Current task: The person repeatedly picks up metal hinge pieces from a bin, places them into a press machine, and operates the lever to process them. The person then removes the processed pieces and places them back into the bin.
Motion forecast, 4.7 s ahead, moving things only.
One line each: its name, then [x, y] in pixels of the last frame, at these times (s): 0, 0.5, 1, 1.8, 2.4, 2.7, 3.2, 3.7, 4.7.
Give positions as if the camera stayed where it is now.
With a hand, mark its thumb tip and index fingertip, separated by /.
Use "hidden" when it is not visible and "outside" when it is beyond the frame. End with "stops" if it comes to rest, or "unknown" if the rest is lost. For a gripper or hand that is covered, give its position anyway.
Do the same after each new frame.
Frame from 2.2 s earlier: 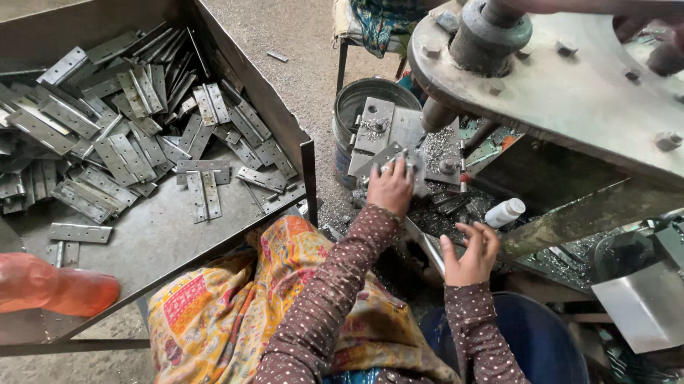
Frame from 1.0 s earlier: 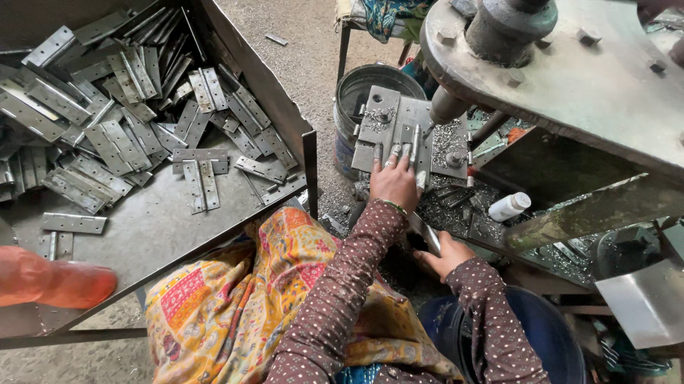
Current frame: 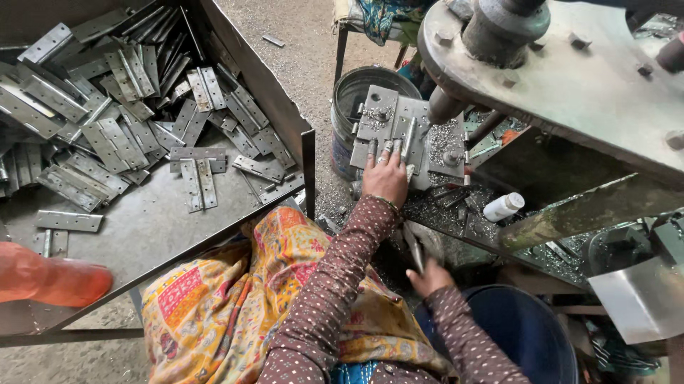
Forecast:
steel hinge: [408, 140] [415, 135] [417, 128] [414, 118] [414, 118] [414, 118] [414, 118] [411, 107] hidden
steel hinge: [199, 185] [199, 185] [199, 185] [199, 185] [211, 168] [299, 149] [410, 163] [406, 152] [411, 142]
metal machine lever: [416, 251] [428, 247] [429, 247] [433, 244] [419, 236] [419, 244] [427, 245] [413, 252] [416, 251]
left hand: [400, 170]/[399, 162] [406, 172]/[404, 165] [406, 167]/[404, 158] [230, 178]/[203, 169] [222, 182]/[193, 166] [306, 166]/[281, 140] [411, 186]/[403, 171] [402, 178]/[398, 162] [407, 162]/[403, 152]
right hand: [411, 269]/[430, 256] [416, 269]/[437, 257] [416, 270]/[439, 256] [425, 261]/[440, 259] [414, 253]/[428, 250] [411, 261]/[431, 260] [417, 266]/[439, 258] [406, 275]/[426, 263] [413, 268]/[431, 264]

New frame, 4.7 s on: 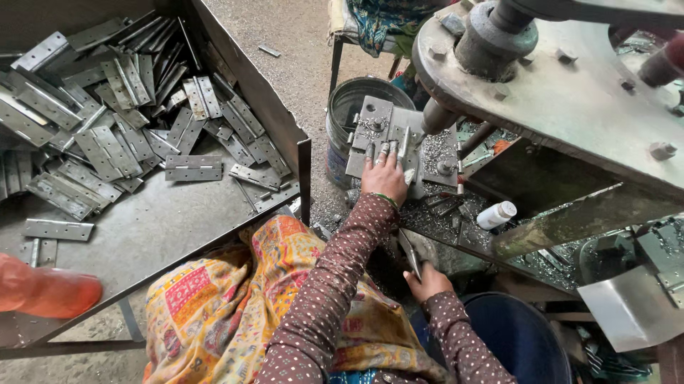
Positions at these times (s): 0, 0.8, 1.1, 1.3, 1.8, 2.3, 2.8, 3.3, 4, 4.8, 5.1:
steel hinge: [404, 148] [402, 147] [404, 142] [407, 150] [406, 125] [403, 129] [409, 195] [397, 176] [406, 166] [403, 170] [402, 159]
metal machine lever: [410, 256] [409, 258] [412, 252] [407, 271] [418, 246] [416, 253] [427, 255] [427, 255] [427, 255] [423, 249] [408, 259]
left hand: [400, 168]/[396, 159] [395, 178]/[392, 167] [400, 175]/[399, 164] [409, 198]/[402, 180] [402, 160]/[399, 154] [395, 169]/[395, 164] [395, 206]/[394, 200] [386, 231]/[392, 208] [414, 162]/[406, 160] [406, 199]/[398, 178] [399, 181]/[396, 163]
right hand: [408, 273]/[425, 268] [401, 280]/[418, 273] [405, 276]/[425, 270] [398, 286]/[413, 279] [408, 270]/[431, 258] [410, 268]/[429, 263] [437, 239]/[451, 230] [433, 242]/[449, 230] [434, 243]/[449, 234] [431, 248]/[444, 237] [398, 275]/[423, 261]

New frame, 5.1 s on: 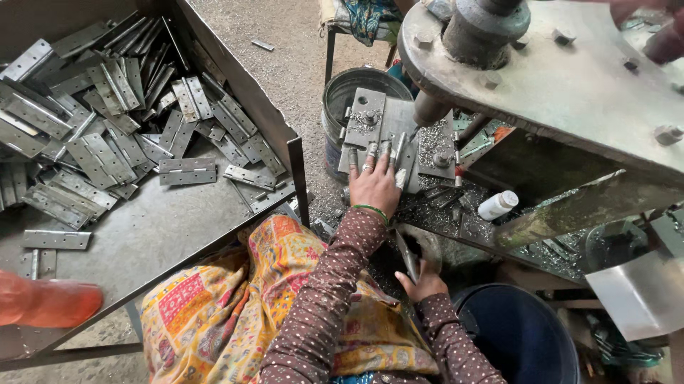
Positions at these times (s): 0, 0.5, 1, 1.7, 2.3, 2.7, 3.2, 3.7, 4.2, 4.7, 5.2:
steel hinge: [398, 156] [398, 140] [403, 132] [403, 122] [402, 123] [402, 123] [402, 123] [402, 123] [404, 112] [407, 101] hidden
steel hinge: [187, 171] [187, 171] [187, 171] [187, 171] [187, 171] [186, 171] [242, 170] [396, 174] [398, 157] [400, 144] [405, 132]
metal machine lever: [407, 257] [411, 248] [420, 241] [410, 262] [420, 245] [420, 245] [419, 243] [423, 241] [410, 259] [417, 249] [421, 239]
left hand: [394, 179]/[391, 161] [391, 167]/[391, 154] [394, 174]/[394, 158] [394, 158]/[395, 148] [202, 158]/[198, 133] [177, 163]/[181, 158] [249, 180]/[242, 167] [392, 200]/[386, 177] [397, 180]/[391, 165] [396, 170]/[394, 156] [398, 168]/[396, 161]
right hand: [398, 274]/[423, 258] [406, 266]/[426, 254] [410, 267]/[432, 251] [404, 279]/[423, 265] [436, 239]/[445, 233] [423, 242]/[432, 233] [426, 244]/[433, 235] [425, 244]/[433, 237] [406, 277]/[423, 261] [411, 268]/[429, 259] [414, 265]/[435, 255]

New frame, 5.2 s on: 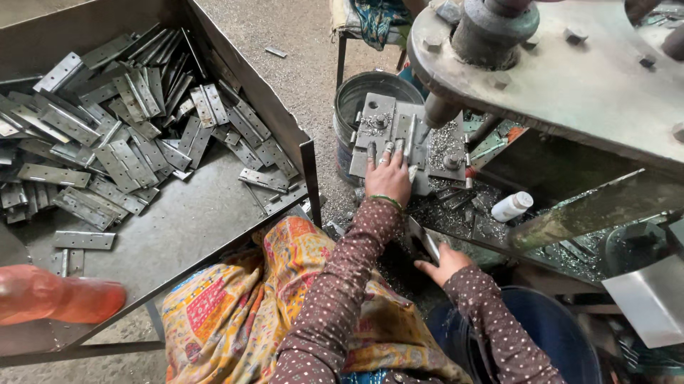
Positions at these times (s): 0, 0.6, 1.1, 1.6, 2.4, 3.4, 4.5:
steel hinge: [410, 137] [407, 124] [406, 132] [412, 185] [403, 163] [403, 164] [404, 145]
metal machine lever: [427, 243] [425, 251] [427, 249] [435, 258] [426, 251] [416, 257] [416, 256]
left hand: [403, 172]/[401, 165] [403, 160]/[401, 153] [401, 172]/[400, 163] [420, 194]/[418, 187] [404, 187]/[399, 171] [404, 185]/[396, 172] [398, 178]/[397, 164]
right hand: [420, 270]/[441, 260] [417, 274]/[438, 264] [422, 257]/[441, 247] [449, 241]/[465, 233] [431, 249]/[449, 235] [410, 276]/[431, 258] [409, 281]/[431, 264]

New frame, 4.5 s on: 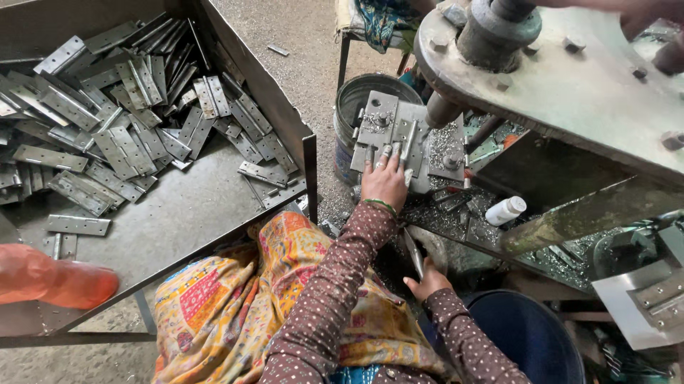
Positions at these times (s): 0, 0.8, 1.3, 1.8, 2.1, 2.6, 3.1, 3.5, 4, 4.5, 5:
steel hinge: [407, 143] [410, 136] [410, 141] [409, 123] [411, 122] [411, 122] [411, 122] [411, 122] [411, 122] [414, 114] [414, 104]
steel hinge: [195, 131] [195, 131] [195, 131] [195, 131] [195, 131] [196, 117] [228, 157] [280, 160] [406, 179] [409, 158] [407, 146]
metal machine lever: [415, 254] [421, 244] [415, 258] [414, 259] [432, 244] [433, 242] [435, 239] [424, 242] [425, 243] [412, 257] [412, 256]
left hand: [401, 175]/[400, 161] [404, 173]/[403, 161] [404, 173]/[404, 160] [404, 160]/[401, 157] [331, 169]/[323, 155] [201, 133]/[180, 114] [219, 169]/[217, 157] [264, 163]/[261, 149] [411, 198]/[401, 175] [402, 180]/[400, 163] [405, 166]/[398, 157]
right hand: [407, 278]/[429, 262] [411, 267]/[432, 250] [410, 278]/[432, 262] [404, 279]/[424, 267] [424, 263]/[436, 248] unknown

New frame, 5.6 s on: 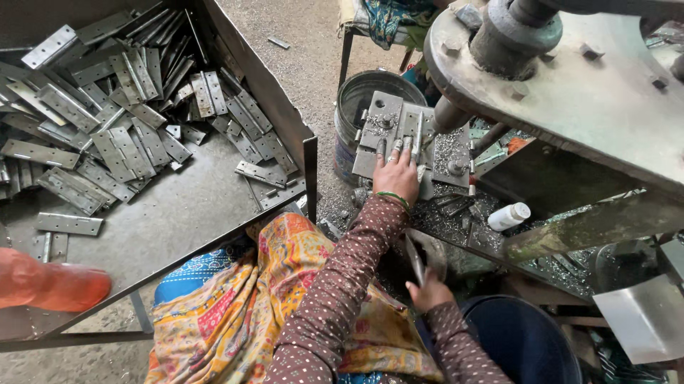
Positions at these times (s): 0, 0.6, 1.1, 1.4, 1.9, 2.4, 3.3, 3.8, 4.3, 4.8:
steel hinge: [418, 134] [419, 123] [414, 162] [423, 196] [398, 156] [412, 156] [411, 166] [414, 149] [416, 137] [414, 141]
metal machine lever: [415, 260] [413, 262] [428, 249] [434, 254] [434, 254] [431, 252] [413, 261] [418, 258] [430, 243] [421, 256]
left hand: [414, 169]/[410, 160] [409, 157]/[409, 148] [414, 197]/[410, 185] [414, 208]/[419, 194] [395, 166]/[387, 142] [409, 192]/[405, 173] [402, 200]/[398, 180] [407, 176]/[403, 165] stops
right hand: [409, 281]/[430, 267] [408, 283]/[428, 271] [435, 249]/[452, 235] [445, 244]/[463, 231] [442, 245]/[458, 234] [438, 246]/[451, 237] [408, 280]/[425, 269] [412, 276]/[431, 260] [418, 266]/[442, 254] [414, 277]/[437, 263]

